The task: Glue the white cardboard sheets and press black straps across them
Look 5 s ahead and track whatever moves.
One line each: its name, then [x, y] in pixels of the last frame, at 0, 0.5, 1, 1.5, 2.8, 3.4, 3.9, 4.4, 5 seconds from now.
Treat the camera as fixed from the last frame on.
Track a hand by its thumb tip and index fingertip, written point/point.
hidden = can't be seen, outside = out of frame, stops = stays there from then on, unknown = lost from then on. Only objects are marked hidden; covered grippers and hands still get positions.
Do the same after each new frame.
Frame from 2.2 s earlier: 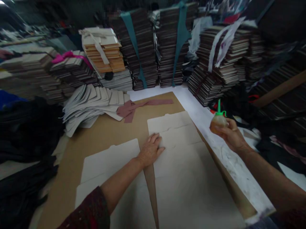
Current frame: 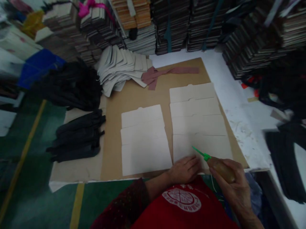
glue bottle with green nozzle: [218, 167] [174, 166] [168, 163] [169, 162] [168, 161] [172, 162] [170, 163] [171, 162] [156, 158]
left hand: [195, 175]/[198, 166] [147, 170]/[148, 162] [148, 169]/[149, 163] [148, 170]/[149, 163] [148, 169]/[149, 162] [148, 169]/[149, 163] [148, 170]/[148, 162] [148, 170]/[149, 163] [136, 174]/[136, 168]
right hand: [213, 169]/[222, 163] [173, 169]/[175, 161] [167, 165]/[168, 158] [168, 164]/[169, 157] [167, 164]/[168, 157] [171, 165]/[172, 159] [169, 165]/[170, 159] [170, 165]/[171, 159] [152, 161]/[159, 153]

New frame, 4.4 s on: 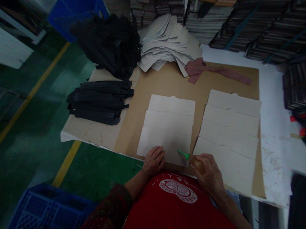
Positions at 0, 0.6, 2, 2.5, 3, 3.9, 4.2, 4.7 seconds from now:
glue bottle with green nozzle: [196, 162] [181, 152] [163, 150] [170, 140] [168, 132] [165, 131] [161, 132] [180, 130]
left hand: [162, 158]/[166, 152] [150, 158]/[153, 153] [146, 156]/[148, 151] [143, 154]/[145, 150] [147, 135]/[150, 129] stops
right hand: [193, 164]/[196, 159] [178, 153]/[184, 148] [162, 152]/[162, 147] [165, 142]/[172, 138] [162, 133]/[171, 128] [162, 133]/[166, 129] [160, 134]/[162, 130] [176, 131]/[184, 129]

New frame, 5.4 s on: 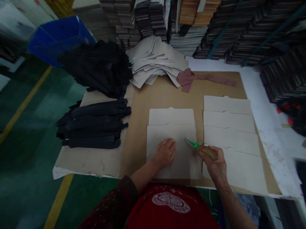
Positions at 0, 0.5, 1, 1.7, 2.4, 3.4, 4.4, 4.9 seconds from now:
glue bottle with green nozzle: [206, 151] [202, 148] [205, 149] [206, 149] [206, 134] [201, 124] [203, 126] hidden
left hand: [174, 150]/[177, 144] [175, 150]/[177, 144] [175, 150]/[176, 143] [175, 150]/[177, 143] [173, 143]/[173, 135] [172, 140]/[172, 131] [172, 140]/[172, 132] [162, 125]/[162, 119]
right hand: [201, 151]/[209, 148] [198, 149]/[204, 145] [201, 150]/[205, 146] [202, 151]/[206, 146] [201, 134]/[208, 132] [198, 126]/[201, 123] [200, 127]/[204, 123] unknown

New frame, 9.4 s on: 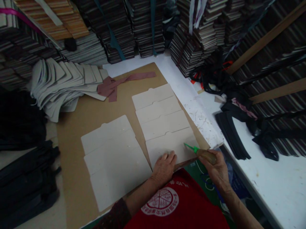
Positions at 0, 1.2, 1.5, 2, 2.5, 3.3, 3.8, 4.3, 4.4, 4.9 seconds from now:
glue bottle with green nozzle: [205, 155] [207, 154] [195, 157] [181, 160] [175, 160] [176, 158] [198, 135] [193, 130] [193, 129] [197, 128]
left hand: [173, 166]/[176, 157] [174, 165]/[176, 157] [172, 170]/[173, 162] [164, 171]/[165, 162] [164, 171]/[165, 163] [163, 171]/[164, 164] [169, 154]/[170, 145] [168, 151]/[168, 142] stops
right hand: [201, 156]/[208, 152] [203, 155]/[209, 151] [191, 159]/[198, 154] [179, 163]/[182, 157] [174, 163]/[175, 156] [175, 161]/[178, 154] [193, 136]/[201, 132] [190, 132]/[196, 128] [190, 131]/[195, 126] [193, 128]/[197, 126]

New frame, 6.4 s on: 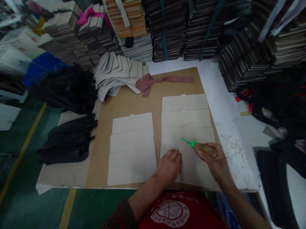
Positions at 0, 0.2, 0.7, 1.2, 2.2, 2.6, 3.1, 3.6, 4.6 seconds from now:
glue bottle with green nozzle: [204, 149] [195, 149] [190, 149] [183, 146] [190, 132] [185, 130] [182, 127] [184, 128] [185, 130]
left hand: [178, 163]/[180, 154] [168, 157]/[171, 150] [167, 157]/[171, 150] [168, 159]/[171, 150] [163, 140]/[167, 133] stops
right hand: [199, 150]/[206, 146] [191, 151]/[197, 145] [186, 151]/[191, 146] [182, 147]/[183, 144] [185, 134]/[192, 129] [181, 132]/[187, 127] [180, 130]/[182, 125] [182, 130]/[184, 127] [182, 133]/[187, 127]

